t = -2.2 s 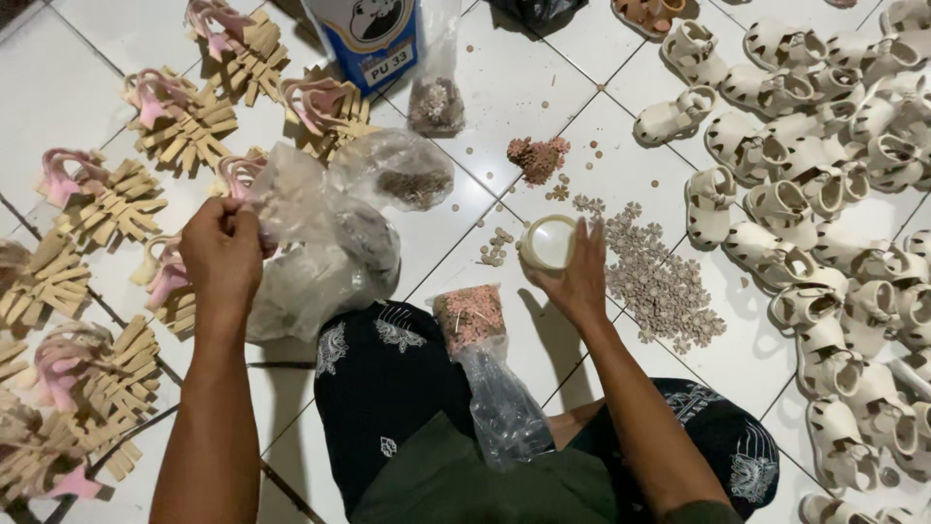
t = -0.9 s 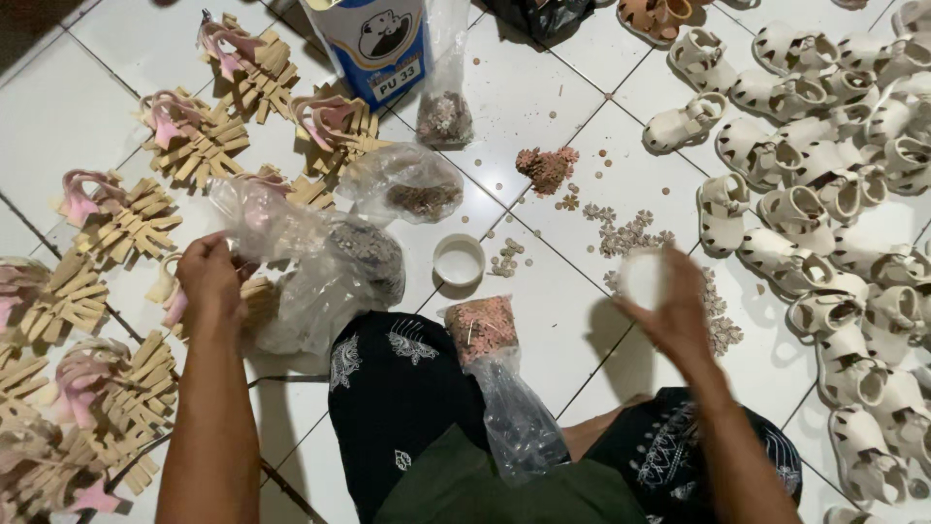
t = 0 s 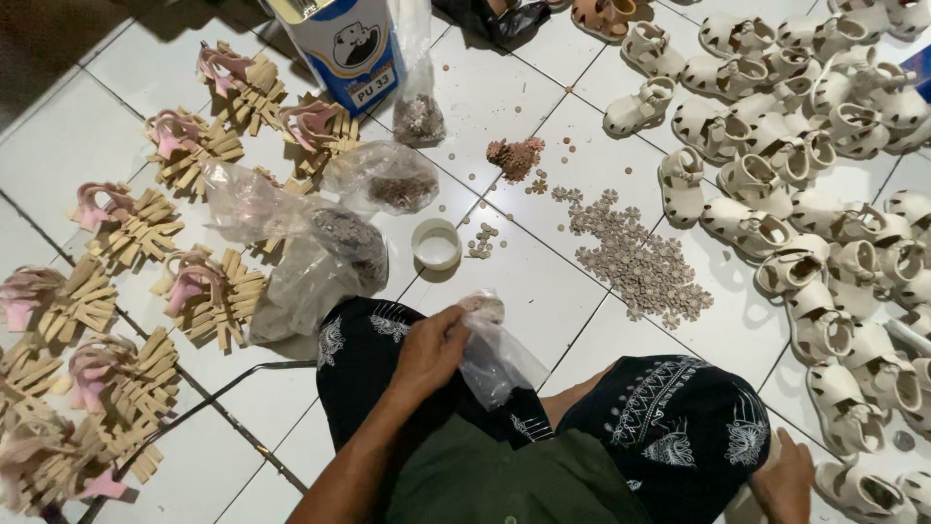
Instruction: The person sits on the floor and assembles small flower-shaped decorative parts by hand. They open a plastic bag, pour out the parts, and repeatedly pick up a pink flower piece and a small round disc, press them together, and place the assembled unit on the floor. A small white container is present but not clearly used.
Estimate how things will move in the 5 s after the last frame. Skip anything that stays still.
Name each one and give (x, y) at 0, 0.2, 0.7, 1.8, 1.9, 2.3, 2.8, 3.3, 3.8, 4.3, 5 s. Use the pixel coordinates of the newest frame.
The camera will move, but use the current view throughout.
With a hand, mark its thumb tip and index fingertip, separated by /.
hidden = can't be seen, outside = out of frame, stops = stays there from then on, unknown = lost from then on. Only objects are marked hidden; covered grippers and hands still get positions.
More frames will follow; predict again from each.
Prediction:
clear bag of pink flower pieces: (484, 332) (481, 302) (359, 207) (343, 211) stops
bunch of pink flower pieces: (514, 157) (514, 157) (514, 157) (518, 208) (525, 248) (521, 270) (530, 268) stops
left hand: (464, 331)/(464, 323) (458, 270)/(467, 268) (290, 185)/(294, 181) (374, 338)/(357, 317) (375, 334)/(356, 314) (374, 328)/(354, 309) (373, 330)/(352, 312) (461, 312)/(458, 294) (472, 334)/(469, 320) (472, 338)/(467, 322) (483, 335)/(477, 320)
right hand: (734, 428)/(781, 396) (762, 405)/(818, 396) (772, 352)/(821, 337) (525, 222)/(517, 211) (535, 250)/(530, 258) (527, 272)/(535, 246) (537, 193)/(545, 196) (545, 253)/(546, 246) (542, 276)/(548, 257) (535, 218)/(556, 185) (635, 260)/(639, 257)

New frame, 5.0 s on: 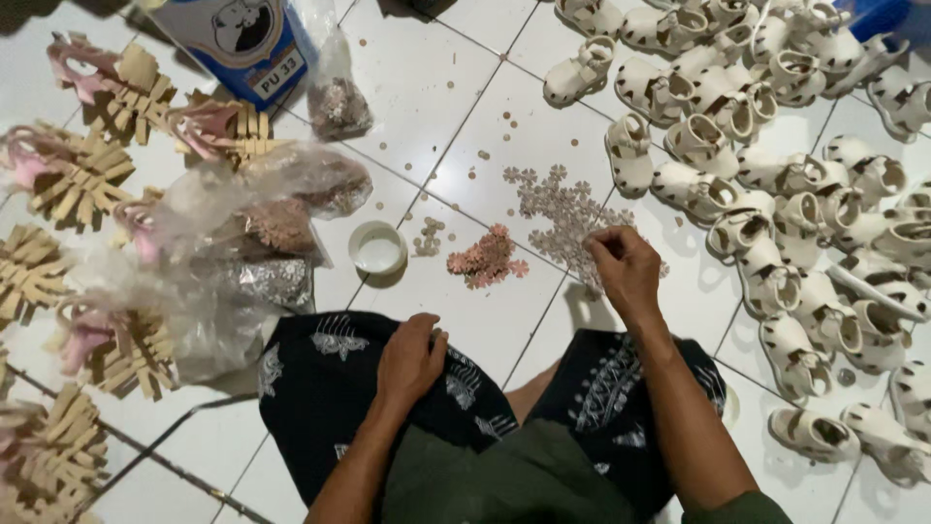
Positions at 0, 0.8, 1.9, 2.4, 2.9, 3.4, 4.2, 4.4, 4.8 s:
bunch of pink flower pieces: (486, 258) (486, 258) (464, 277) stops
bunch of small round discs: (429, 237) (429, 237) (429, 237) (429, 237) (429, 237) (429, 237) (426, 258) (434, 257) (434, 257)
left hand: (444, 333)/(436, 318) (435, 408)/(398, 388) (434, 368)/(424, 350) (430, 372)/(422, 358) (434, 379)/(424, 364) (441, 386)/(428, 368) (441, 379)/(429, 362) (423, 339)/(400, 314) (418, 270)/(362, 228)
right hand: (589, 237)/(593, 233) (713, 322)/(702, 315) (489, 244)/(497, 227) (480, 243)/(480, 233) (466, 202)/(460, 182) (481, 151)/(483, 114) (443, 262)/(434, 239) (437, 211)/(431, 179) (419, 212)/(409, 181)

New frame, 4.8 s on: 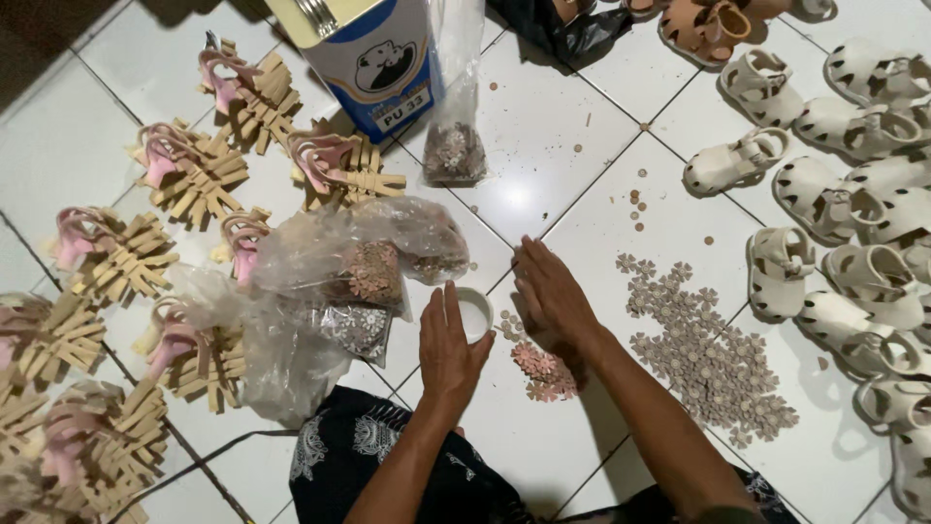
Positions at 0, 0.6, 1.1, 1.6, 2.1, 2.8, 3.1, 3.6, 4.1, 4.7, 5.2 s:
small white round container: (468, 313) (429, 349) (638, 442) (631, 387) (601, 369) (591, 361) stops
bunch of pink flower pieces: (545, 371) (573, 348) (550, 361) (489, 348) (474, 347) (466, 338) stops
pink flower piece: hidden hidden hidden hidden hidden (518, 392) (518, 392) (518, 392) (518, 392) (519, 409) (521, 424)
bunch of small round discs: (512, 326) (553, 315) (511, 309) stops
left hand: (495, 332)/(448, 278) (457, 375)/(399, 319) (627, 471)/(619, 388) (559, 384)/(557, 336) (532, 365)/(540, 318) (501, 381)/(516, 334) (516, 410)/(547, 362) (529, 401)/(537, 390) (514, 440)/(511, 441) (475, 415)/(477, 417) (521, 414)/(519, 395)
right hand: (511, 274)/(507, 238) (485, 345)/(481, 310) (640, 432)/(652, 397) (640, 371)/(650, 353) (616, 342)/(628, 329) (607, 367)/(620, 361) (558, 394)/(563, 386) (532, 450)/(534, 411) (569, 456)/(535, 425) (516, 385)/(520, 365) (532, 418)/(538, 393)

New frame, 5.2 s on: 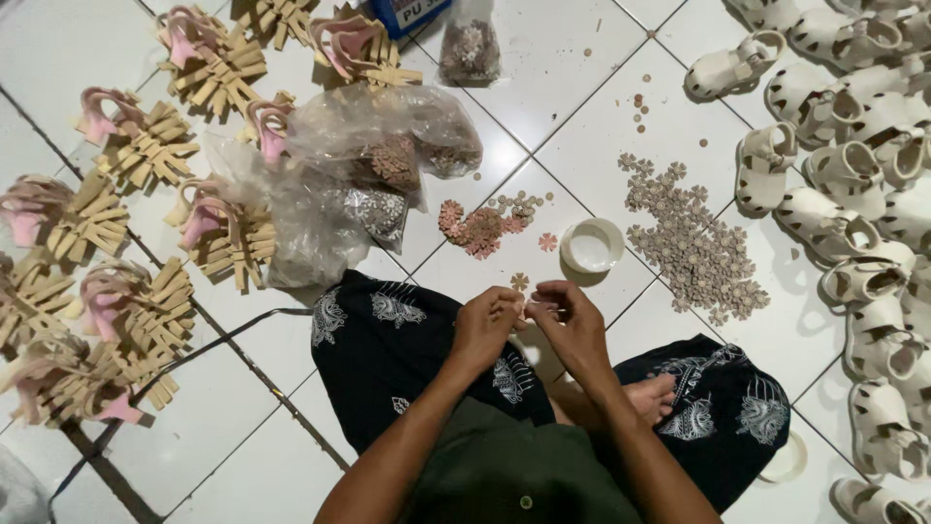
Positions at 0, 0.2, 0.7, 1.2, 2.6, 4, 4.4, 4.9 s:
pink flower piece: (524, 310) (516, 303) (514, 301) (540, 318) (543, 314) (501, 320) (496, 317) (534, 312)
left hand: (523, 305)/(521, 291) (508, 297)/(514, 293) (500, 295)/(510, 292) (531, 326)/(536, 320) (490, 304)/(493, 327) (491, 319)/(499, 315) (484, 314)/(494, 311) (520, 312)/(531, 308)
right hand: (534, 306)/(539, 287) (566, 305)/(567, 299) (566, 325)/(565, 334) (563, 326)/(546, 319) (554, 309)/(559, 283) (565, 269)/(584, 244) (580, 275)/(598, 263) (553, 307)/(561, 281)

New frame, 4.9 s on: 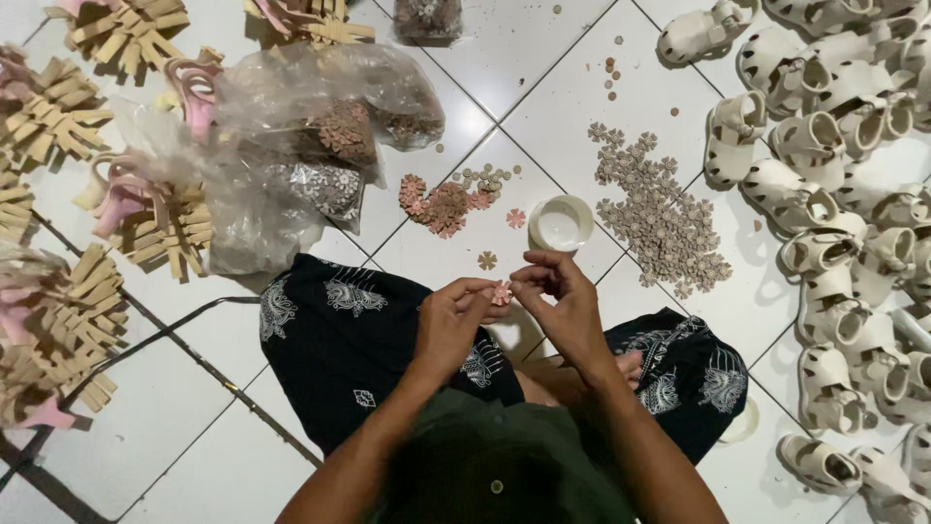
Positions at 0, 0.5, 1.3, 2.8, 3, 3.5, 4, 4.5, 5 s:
pink flower piece: (502, 293) (516, 287) (506, 283) (483, 294) (485, 291) (496, 286) (499, 287) (472, 292) (452, 290)
left hand: (488, 292)/(499, 287) (467, 293)/(463, 289) (495, 286)/(502, 279) (470, 293)/(480, 287) (472, 291)/(481, 285) (485, 292)/(493, 287) (488, 295)/(495, 289) (461, 293)/(469, 285) (442, 293)/(449, 285)
right hand: (521, 287)/(529, 259) (534, 282)/(545, 255) (519, 315)/(505, 286) (537, 251)/(560, 228) (551, 265)/(566, 260) (507, 316)/(496, 287) (506, 319)/(494, 287) (527, 231)/(537, 199) (495, 188)/(495, 162)

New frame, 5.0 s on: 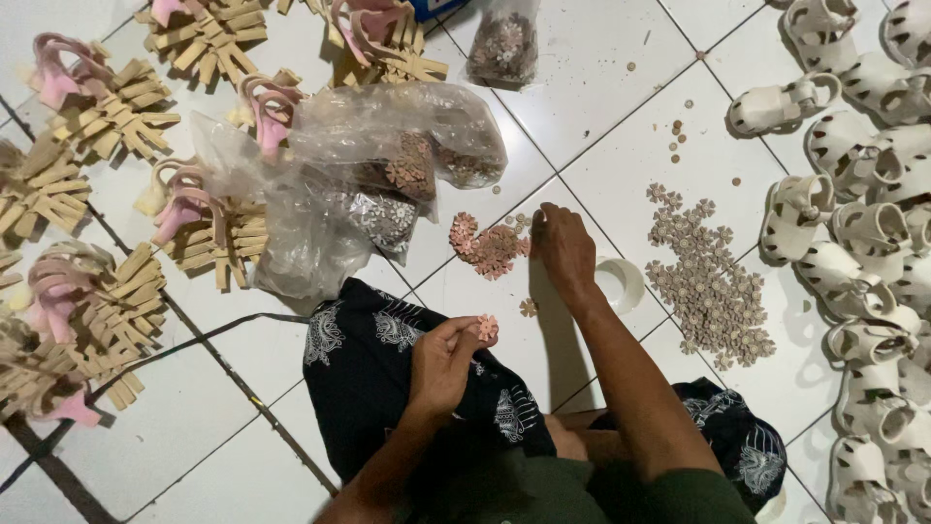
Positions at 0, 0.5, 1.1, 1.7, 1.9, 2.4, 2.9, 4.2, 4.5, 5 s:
pink flower piece: (486, 327) (507, 321) (530, 339) (551, 352) (552, 352) (558, 351) (559, 359) (556, 370) (563, 336) (589, 201)
small beige decorative piece: hidden (562, 266) (586, 351) (559, 356) (555, 353) (558, 350) (561, 357) hidden (563, 337) (589, 200)
left hand: (476, 331)/(483, 321) (497, 323)/(505, 316) (522, 343)/(532, 335) (541, 350)/(553, 343) (546, 354)/(559, 348) (548, 353)/(563, 348) (559, 365)/(566, 359) (558, 370)/(558, 364) (553, 368)/(540, 325) (497, 342)/(502, 335)
right hand: (540, 229)/(544, 204) (568, 283)/(577, 264) (601, 355)/(617, 328) (574, 367)/(601, 349) (572, 367)/(599, 348) (576, 348)/(589, 320) (582, 356)/(599, 329) (570, 369)/(587, 337) (586, 337)/(606, 311) (618, 190)/(633, 172)

